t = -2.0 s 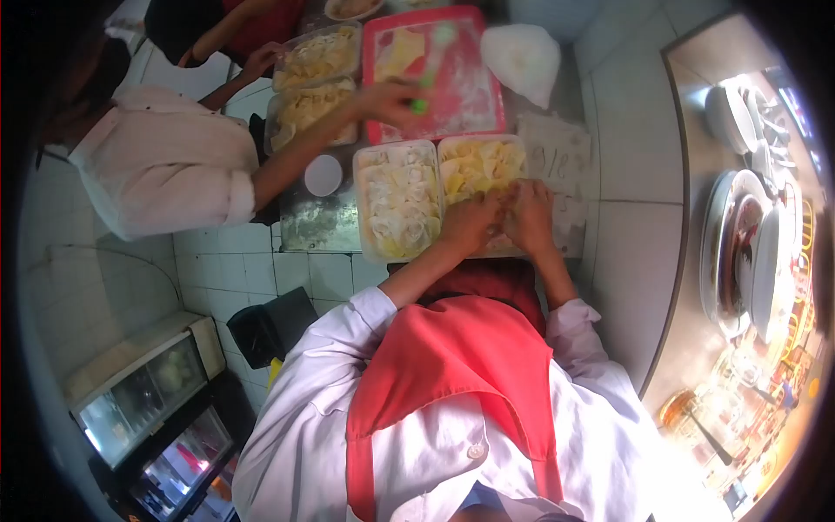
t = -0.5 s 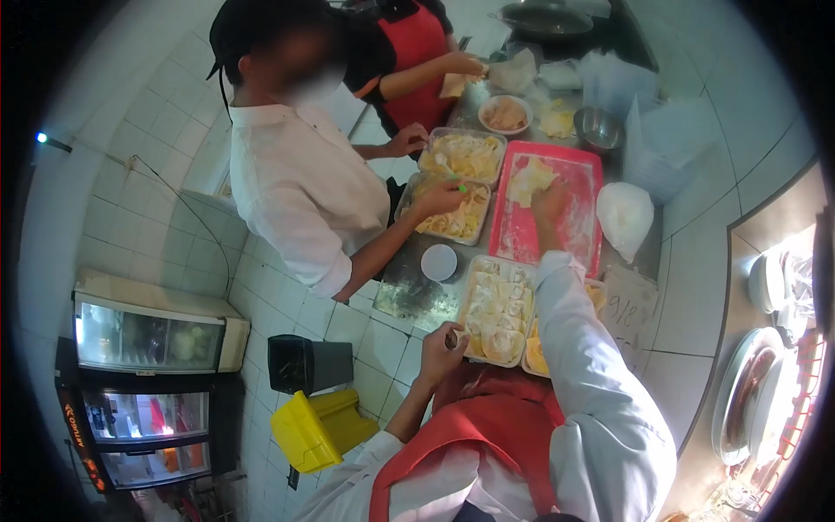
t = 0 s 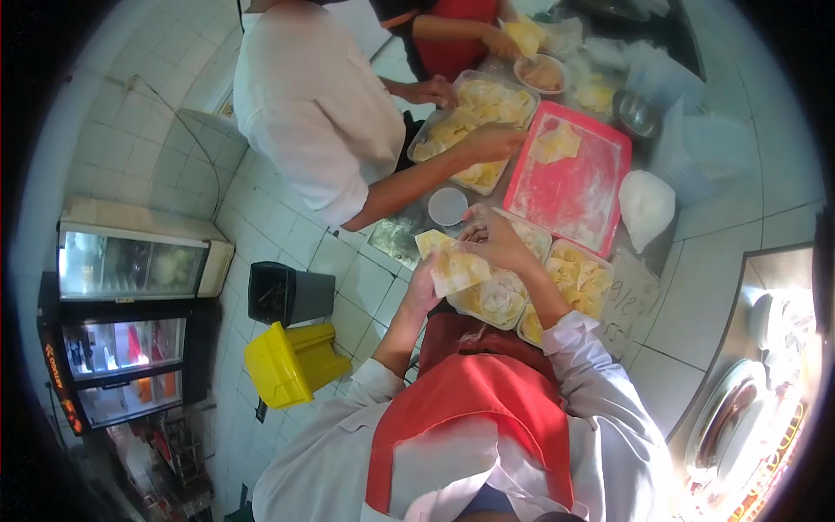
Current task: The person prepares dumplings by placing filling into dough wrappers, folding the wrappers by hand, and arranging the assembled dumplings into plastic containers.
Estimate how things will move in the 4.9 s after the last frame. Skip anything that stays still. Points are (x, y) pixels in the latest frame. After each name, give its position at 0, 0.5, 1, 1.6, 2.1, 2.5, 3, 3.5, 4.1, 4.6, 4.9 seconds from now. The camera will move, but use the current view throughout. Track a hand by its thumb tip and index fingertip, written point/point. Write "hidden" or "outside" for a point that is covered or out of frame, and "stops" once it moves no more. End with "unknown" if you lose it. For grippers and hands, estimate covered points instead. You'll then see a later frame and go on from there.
yellow dumpling wrapper with filling: (453, 264) (422, 260) (429, 256) (481, 256) (510, 265) (515, 268) (527, 281) (554, 341) (569, 334) hidden hidden
left hand: (431, 241)/(452, 235) (420, 247)/(418, 239) (437, 248)/(435, 240) (489, 258)/(494, 247) (516, 256)/(511, 252) (512, 255)/(511, 257) (524, 275)/(519, 271) (559, 341)/(562, 320) (564, 341)/(569, 327) (563, 337)/(570, 311) (566, 342)/(587, 307)
right hand: (462, 237)/(462, 213) (444, 221)/(451, 209) (453, 252)/(446, 231) (497, 264)/(500, 230) (530, 267)/(530, 252) (543, 271)/(534, 256) (541, 274)/(565, 234) (572, 329)/(587, 315) (577, 329)/(584, 315) (585, 329)/(606, 317) (588, 323)/(609, 313)

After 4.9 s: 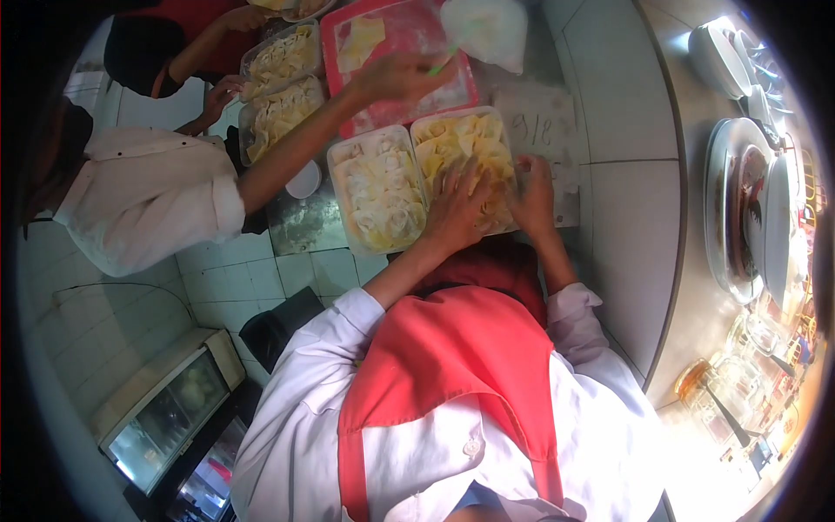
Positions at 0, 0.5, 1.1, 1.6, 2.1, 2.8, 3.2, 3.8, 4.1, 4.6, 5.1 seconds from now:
yellow dumpling wrapper with filling: hidden hidden hidden hidden hidden (364, 34) (360, 42) (303, 242) (302, 249) (294, 238) (300, 223)
left hand: (492, 216)/(485, 167) (485, 211)/(472, 156) (417, 204)/(387, 171) (346, 209)/(323, 198) (343, 209)/(337, 202) (343, 211)/(339, 205) (341, 211)/(336, 204) (289, 252)/(299, 234) (282, 258)/(287, 241) (293, 229)/(294, 223) (305, 211)/(313, 212)
right hand: (506, 181)/(521, 156) (505, 175)/(519, 154) (503, 159)/(511, 140) (506, 152)/(509, 146) (504, 151)/(510, 143) (360, 45)/(372, 36) (357, 37)/(371, 21) (297, 216)/(299, 195) (298, 203)/(300, 183) (300, 220)/(281, 194) (324, 213)/(282, 197)

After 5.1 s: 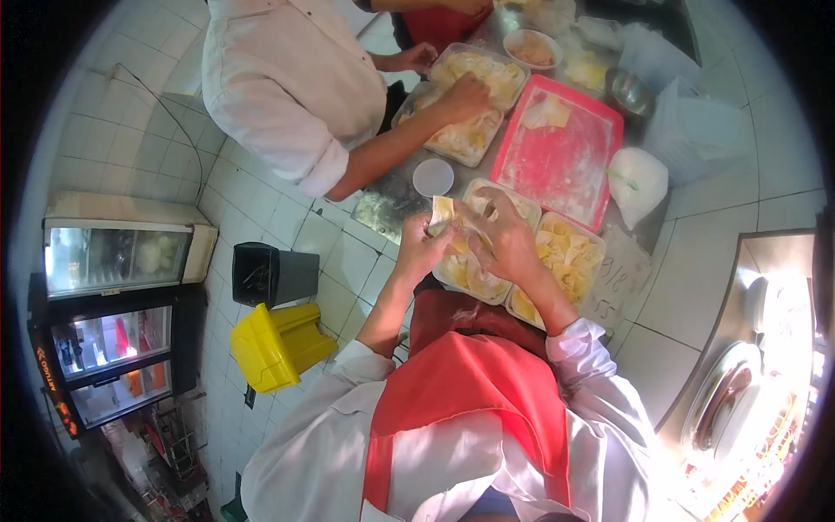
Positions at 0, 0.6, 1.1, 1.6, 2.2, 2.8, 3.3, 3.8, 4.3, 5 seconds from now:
yellow dumpling wrapper with filling: (449, 222) (471, 234) (480, 236) (494, 230) (502, 216) hidden hidden hidden hidden hidden
yellow dumpling wrapper with filling: hidden hidden hidden hidden hidden (545, 114) (542, 111) (538, 120) (458, 202) (474, 210)
left hand: (458, 216)/(458, 221) (471, 221)/(471, 220) (475, 238)/(481, 223) (494, 216)/(484, 200) (504, 221)/(497, 203) (463, 229)/(455, 212) (425, 204)/(423, 191) (428, 173)/(430, 166) (458, 182)/(466, 181) (485, 207)/(495, 202)
right hand: (476, 232)/(466, 195) (495, 229)/(490, 209) (496, 221)/(506, 191) (507, 208)/(513, 190) (514, 193)/(516, 182) (545, 113)/(573, 117) (543, 109)/(578, 118) (539, 107)/(567, 84) (481, 203)/(491, 165) (492, 222)/(499, 179)

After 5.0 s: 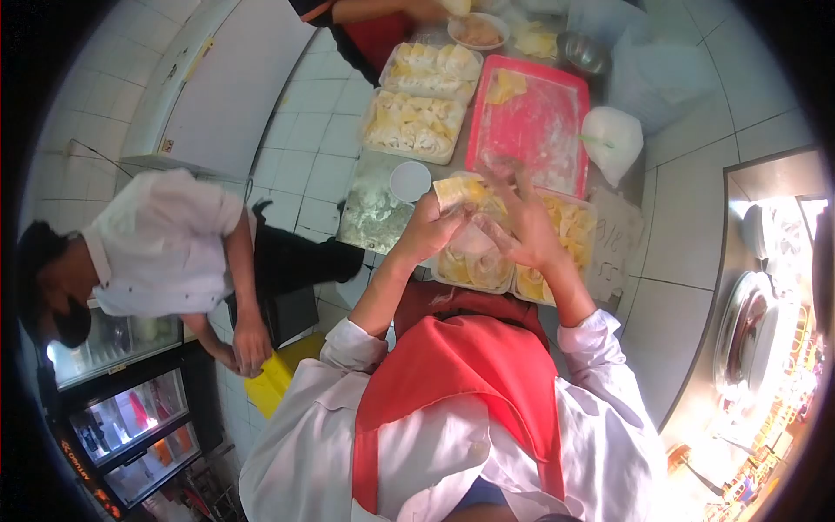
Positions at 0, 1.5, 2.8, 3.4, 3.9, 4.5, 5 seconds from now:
yellow dumpling wrapper with filling: (465, 206) (482, 227) hidden hidden hidden hidden hidden
yellow dumpling wrapper with filling: hidden hidden (503, 90) (408, 206) (372, 216) (388, 204) (393, 200)
left hand: (475, 201)/(483, 193) (476, 214)/(475, 201) (416, 227)/(397, 213) (391, 187)/(401, 180) (361, 201)/(363, 197) (396, 199)/(399, 191) (398, 191)/(399, 186)
right hand: (485, 214)/(483, 170) (497, 211)/(506, 184) (508, 85)/(536, 76) (406, 173)/(395, 143) (408, 189)/(411, 179) (398, 196)/(390, 171) (422, 195)/(409, 171)

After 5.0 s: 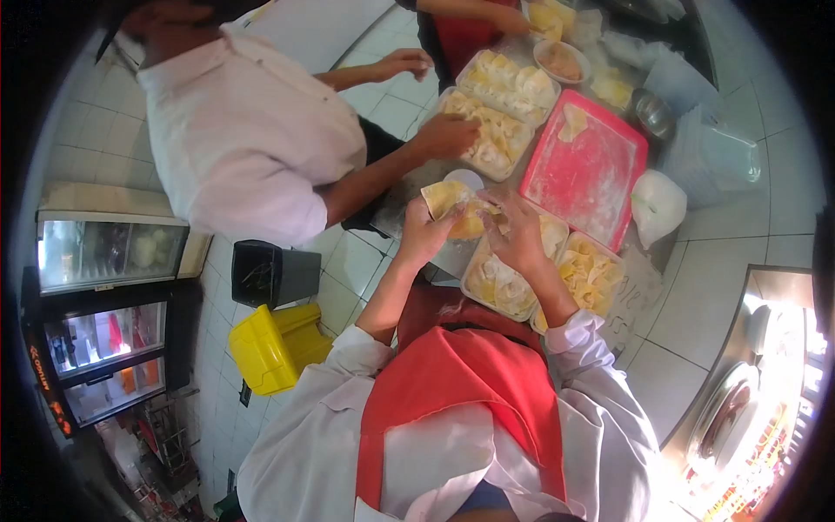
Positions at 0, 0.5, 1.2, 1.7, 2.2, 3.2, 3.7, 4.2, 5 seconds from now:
yellow dumpling wrapper with filling: (455, 209) (471, 219) (492, 230) (496, 236) (497, 238) (507, 268) (520, 256) (520, 261) hidden
yellow dumpling wrapper with filling: hidden hidden hidden (564, 164) (564, 164) (564, 164) (564, 164) (556, 158) (448, 212)
left hand: (463, 201)/(464, 195) (473, 214)/(474, 213) (497, 221)/(499, 214) (501, 227)/(502, 226) (498, 223)/(501, 223) (509, 277)/(511, 257) (520, 265)/(510, 233) (504, 254)/(493, 231) (439, 200)/(456, 199)
right hand: (485, 213)/(482, 186) (497, 225)/(488, 196) (519, 226)/(534, 193) (518, 241)/(528, 206) (528, 235)/(529, 212) (523, 266)/(536, 247) (532, 248)/(543, 232) (561, 163)/(577, 152) (467, 206)/(467, 162)

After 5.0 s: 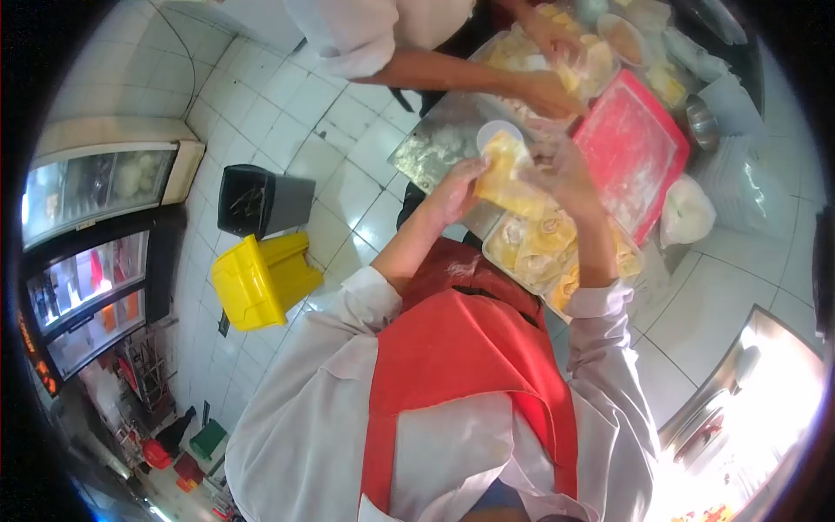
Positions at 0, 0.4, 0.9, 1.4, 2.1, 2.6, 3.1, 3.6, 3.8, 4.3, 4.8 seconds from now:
yellow dumpling wrapper with filling: (510, 179) (483, 183) (474, 173) (515, 181) (538, 203) (550, 211) (489, 199) (490, 193) (503, 197) (526, 207) (539, 201)
left hand: (486, 154)/(503, 157) (481, 167)/(484, 172) (473, 152)/(472, 154) (510, 166)/(509, 168) (533, 179)/(526, 187) (530, 191)/(535, 195) (472, 170)/(475, 164) (484, 174)/(482, 170) (498, 180)/(495, 172) (512, 180)/(512, 174) (526, 177)/(524, 173)
right hand: (521, 170)/(528, 121) (493, 174)/(507, 134) (507, 156)/(512, 137) (527, 177)/(540, 145) (537, 198)/(540, 167) (543, 204)/(549, 161) (508, 168)/(517, 153) (513, 172)/(511, 148) (507, 193)/(503, 162) (522, 210)/(525, 162) (546, 194)/(550, 170)

